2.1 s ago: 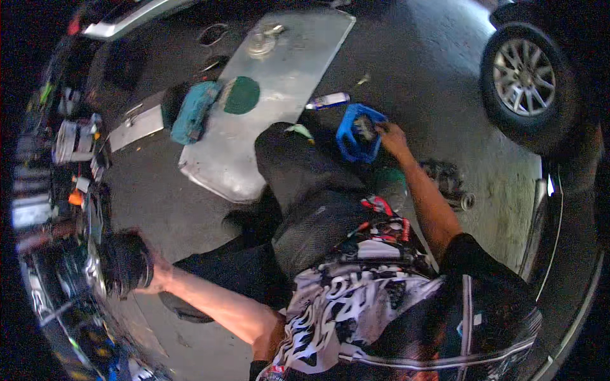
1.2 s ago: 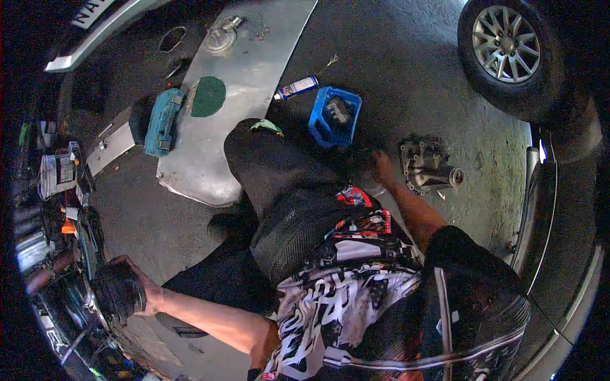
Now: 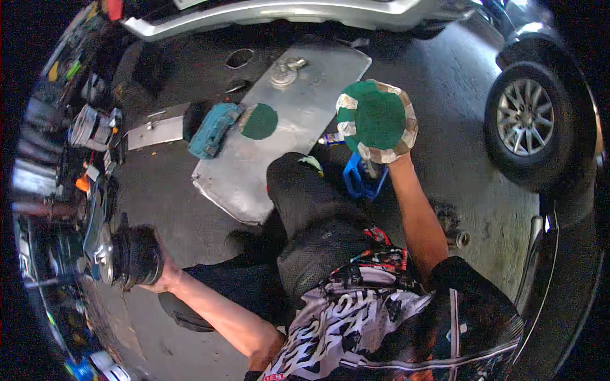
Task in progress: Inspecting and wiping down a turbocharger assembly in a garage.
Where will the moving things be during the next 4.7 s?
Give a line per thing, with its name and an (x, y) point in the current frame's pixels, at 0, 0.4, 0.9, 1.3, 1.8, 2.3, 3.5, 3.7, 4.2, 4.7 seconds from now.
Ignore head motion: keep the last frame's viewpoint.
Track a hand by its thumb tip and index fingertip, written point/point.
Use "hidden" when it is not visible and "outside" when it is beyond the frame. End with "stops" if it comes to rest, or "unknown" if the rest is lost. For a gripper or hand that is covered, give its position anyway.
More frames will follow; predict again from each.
turbocharger assembly: (132, 256) (131, 257) (129, 257) (131, 254) (131, 258) (153, 243) (148, 234) (145, 234) (141, 238) (140, 233)
green rag with white patches: (376, 121) (279, 136) (207, 195) (179, 213) (168, 224) (108, 226) (100, 227) (98, 229) (94, 244) (96, 238)
left hand: (121, 277)/(113, 245) (118, 273)/(112, 245) (121, 272)/(108, 251) (126, 252)/(113, 234) (138, 247)/(126, 239) (144, 242)/(137, 228) (131, 256)/(120, 221) (132, 254)/(120, 223) (131, 257)/(117, 224) (130, 252)/(119, 218)
right hand: (395, 107)/(381, 94) (288, 103)/(265, 114) (193, 162)/(186, 179) (171, 209)/(174, 189) (171, 239)/(169, 205) (125, 242)/(103, 210) (123, 227)/(109, 200) (125, 227)/(106, 199) (128, 240)/(100, 206) (135, 230)/(104, 193)

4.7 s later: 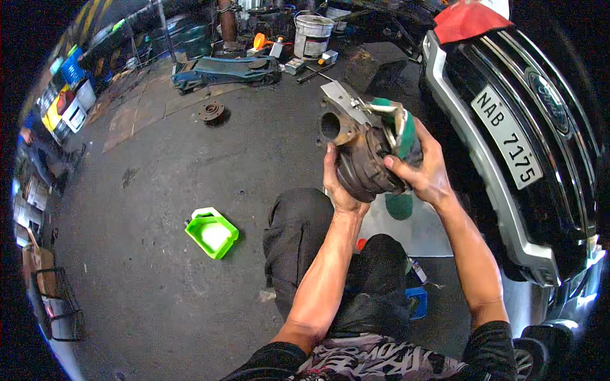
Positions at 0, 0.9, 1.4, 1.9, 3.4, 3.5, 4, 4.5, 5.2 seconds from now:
turbocharger assembly: (363, 160) (369, 156) (365, 156) (367, 154) (424, 120) (435, 122) (461, 121) (440, 122) (332, 111)
green rag with white patches: (400, 129) (405, 126) (396, 116) (450, 142) (369, 204) (369, 204) (332, 224) (403, 146) (302, 169)
left hand: (326, 146)/(352, 126) (329, 143)/(358, 125) (329, 142)/(356, 121) (321, 143)/(347, 123) (376, 97)/(392, 101) (361, 93)/(388, 106) (335, 226)/(327, 224) (388, 116)/(417, 121) (294, 129)/(307, 120)
right hand: (386, 162)/(395, 117) (390, 159)/(398, 111) (383, 149)/(393, 112) (472, 141)/(456, 129) (443, 140)/(433, 123) (461, 139)/(448, 121) (483, 130)/(475, 120) (468, 141)/(454, 121) (330, 141)/(373, 105)

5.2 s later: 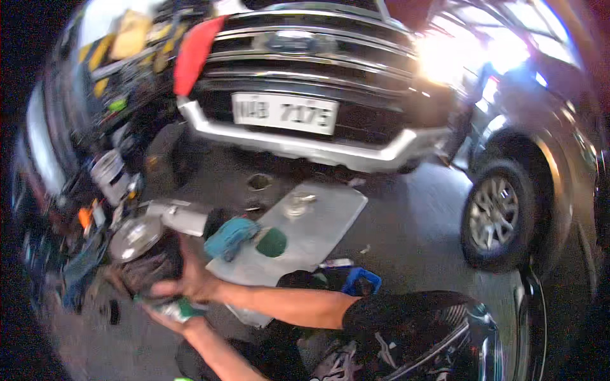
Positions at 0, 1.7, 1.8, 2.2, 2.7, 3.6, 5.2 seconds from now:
turbocharger assembly: (148, 257) (199, 286) (207, 264) (209, 279) (246, 259) (143, 283) (136, 298)
green rag with white patches: (174, 309) (189, 306) (198, 308) (225, 303) (259, 282) (190, 324) (181, 335)
left hand: (144, 289)/(147, 270) (117, 304)/(118, 274) (120, 295)/(124, 268) (190, 306)/(194, 284) (223, 270)/(229, 253) (124, 305)/(123, 265) (131, 336)/(122, 298)
right hand: (156, 291)/(164, 225) (184, 240)/(158, 220) (208, 212)/(176, 203) (240, 267)/(231, 259) (271, 259)/(268, 250) (142, 281)/(117, 208) (158, 296)/(148, 281)

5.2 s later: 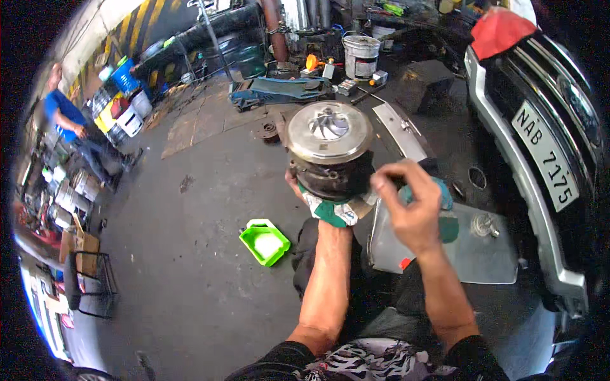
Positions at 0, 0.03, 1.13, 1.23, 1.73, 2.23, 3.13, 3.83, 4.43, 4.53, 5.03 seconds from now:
turbocharger assembly: (330, 152) (330, 150) (346, 150) (352, 148) (361, 145) (364, 145) (364, 143) (364, 149) (357, 147) (357, 148) (367, 148)
green rag with white patches: (333, 211) (332, 209) (348, 205) (353, 205) (372, 199) (373, 198) (376, 200) (376, 203) stops
left hand: (289, 170)/(316, 141) (287, 171)/(314, 142) (301, 157)/(331, 127) (306, 155)/(335, 126) (321, 152)/(346, 127) (325, 153)/(349, 128) (326, 152)/(355, 122) (329, 158)/(357, 125) (324, 159)/(348, 126) (321, 161)/(345, 125) (325, 156)/(353, 123)
right hand: (383, 172)/(386, 155) (372, 182)/(377, 164) (353, 158)/(385, 82) (349, 160)/(383, 78) (366, 138)/(382, 97) (371, 135)/(385, 97) (366, 145)/(368, 87) (359, 148)/(354, 109) (357, 153)/(357, 91) (360, 162)/(366, 76) (368, 173)/(363, 77)

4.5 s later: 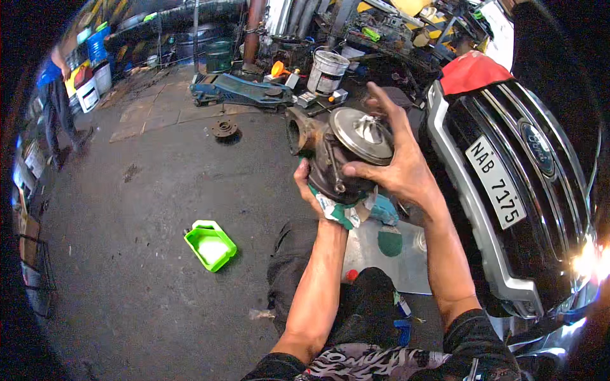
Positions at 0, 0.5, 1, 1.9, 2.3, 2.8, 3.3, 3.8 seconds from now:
turbocharger assembly: (343, 154) (351, 156) (354, 158) (356, 160) (356, 158) (357, 160) (362, 158) (362, 159)
green rag with white patches: (341, 211) (343, 212) (343, 213) (350, 215) stops
left hand: (299, 163)/(330, 132) (304, 158)/(335, 131) (311, 159)/(338, 135) (314, 160)/(344, 137) stops
right hand: (348, 167)/(372, 91) (356, 178)/(367, 91) (360, 172)/(364, 107) (361, 172)/(366, 115) (359, 168)/(363, 116) (363, 172)/(368, 121) (365, 173)/(372, 120) (364, 169)/(376, 120)

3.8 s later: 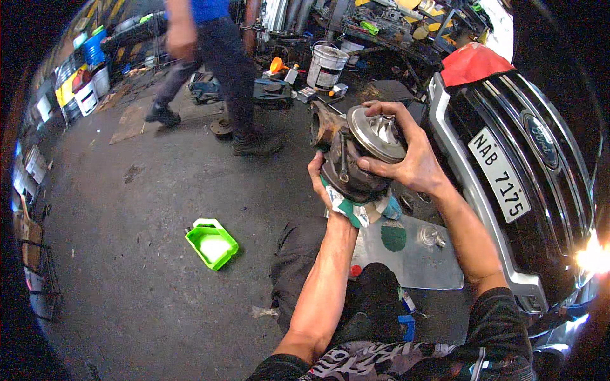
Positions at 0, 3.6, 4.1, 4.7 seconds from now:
turbocharger assembly: (360, 152) (325, 160) (309, 151) (289, 148)
green rag with white patches: (353, 209) (320, 218) (315, 207) (303, 206)
dark green round rag: (393, 235) (393, 235) (393, 235) (380, 233)
left hand: (313, 154)/(344, 131) (284, 165)/(307, 150) (300, 144)/(333, 140) (294, 144)/(326, 145)
right hand: (362, 163)/(373, 112) (387, 176)/(383, 160) (365, 259)/(362, 256) (369, 244)/(374, 242)

